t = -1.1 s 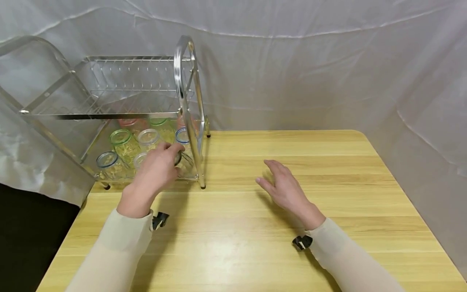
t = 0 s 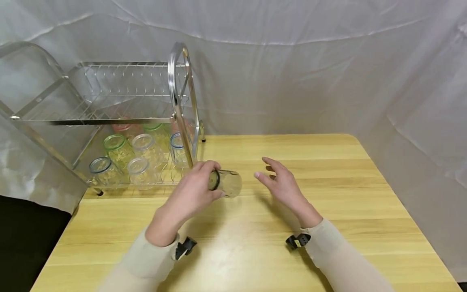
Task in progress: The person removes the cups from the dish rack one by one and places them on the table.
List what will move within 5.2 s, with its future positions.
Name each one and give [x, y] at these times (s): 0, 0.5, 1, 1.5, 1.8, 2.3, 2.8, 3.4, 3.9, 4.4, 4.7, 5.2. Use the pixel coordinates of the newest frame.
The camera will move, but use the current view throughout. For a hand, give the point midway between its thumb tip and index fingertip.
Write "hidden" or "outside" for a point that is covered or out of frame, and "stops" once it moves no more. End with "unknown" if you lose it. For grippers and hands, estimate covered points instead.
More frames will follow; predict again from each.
smoky gray glass cup: [225, 182] [240, 172] [242, 171] [243, 169] [252, 163] [256, 145] [251, 146] stops
left hand: [223, 181] [236, 172] [237, 171] [235, 170] [219, 184] [197, 184] [196, 180] stops
right hand: [259, 165] [252, 160] [250, 162] [252, 161] [260, 155] [258, 138] [250, 140] stops

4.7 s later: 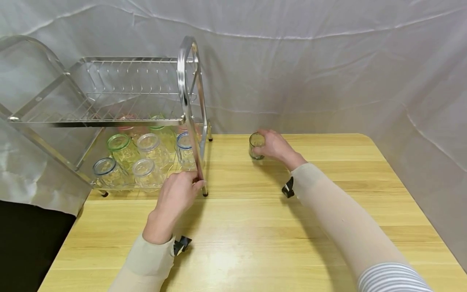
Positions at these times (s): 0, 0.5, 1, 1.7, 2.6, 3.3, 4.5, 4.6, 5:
blue glass cup: [187, 149] [187, 149] [187, 149] [192, 147] [187, 150] [179, 174] [245, 182] [247, 179] [249, 171]
left hand: [206, 182] [206, 182] [188, 151] [197, 145] [191, 149] [179, 170] [244, 178] [246, 175] [247, 171]
right hand: [257, 140] [256, 140] [257, 140] [257, 140] [257, 141] [262, 138] [275, 152] [274, 153] [268, 157]

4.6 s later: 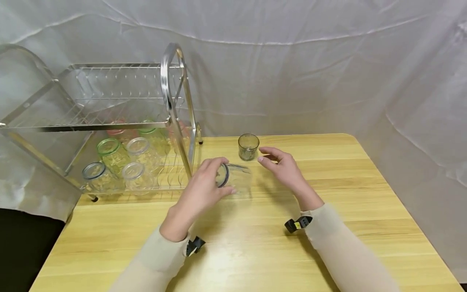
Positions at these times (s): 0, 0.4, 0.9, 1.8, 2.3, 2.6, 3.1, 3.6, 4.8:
blue glass cup: [233, 178] [236, 170] [240, 171] [250, 166] [274, 151] [281, 144] [275, 144] stops
left hand: [233, 175] [235, 170] [237, 170] [227, 178] [191, 194] [189, 188] [194, 188] [195, 185] [194, 183]
right hand: [260, 153] [255, 156] [251, 161] [260, 157] [282, 142] [284, 135] [275, 136] [271, 139] [270, 139]

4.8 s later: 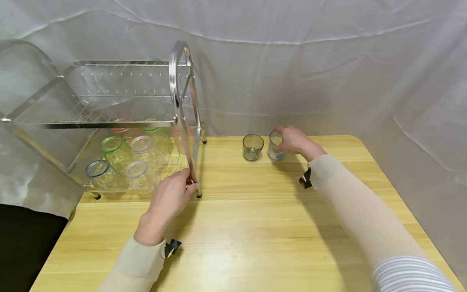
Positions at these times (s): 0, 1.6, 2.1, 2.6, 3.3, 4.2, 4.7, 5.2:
pink glass cup: [182, 133] [185, 129] [185, 129] [187, 134] [177, 151] [177, 179] [205, 190] [232, 182]
left hand: [198, 183] [192, 123] [195, 127] [187, 122] [176, 150] [176, 177] [210, 189] [233, 182]
right hand: [275, 139] [275, 140] [276, 140] [276, 140] [276, 140] [279, 136] [279, 135] [268, 154]

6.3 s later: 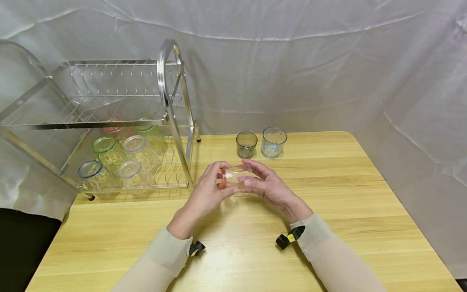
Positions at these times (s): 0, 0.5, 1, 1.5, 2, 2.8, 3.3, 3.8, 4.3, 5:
pink glass cup: [235, 178] [244, 174] [272, 164] [299, 153] [297, 145] stops
left hand: [235, 179] [225, 185] [186, 197] [186, 187] [190, 185] [192, 183] [192, 183] [192, 184] [169, 168] [146, 166]
right hand: [245, 171] [253, 167] [280, 158] [299, 148] [298, 139] stops

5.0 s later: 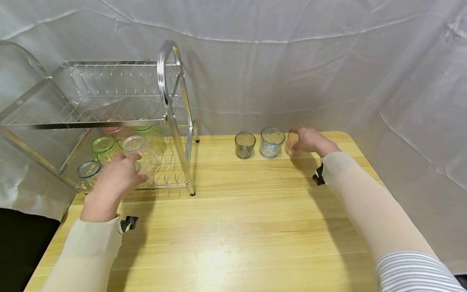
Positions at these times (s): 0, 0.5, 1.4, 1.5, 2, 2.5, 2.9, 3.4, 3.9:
clear glass cup: [139, 171] [142, 172] [153, 172] [155, 174] [165, 181] [180, 189] [197, 190] [219, 183] [230, 181]
left hand: [145, 166] [142, 168] [154, 169] [156, 171] [166, 177] [184, 188] [202, 189] [222, 183] [230, 182]
right hand: [293, 139] [293, 139] [293, 139] [293, 139] [293, 138] [297, 134] [293, 132] [263, 157] [246, 171]

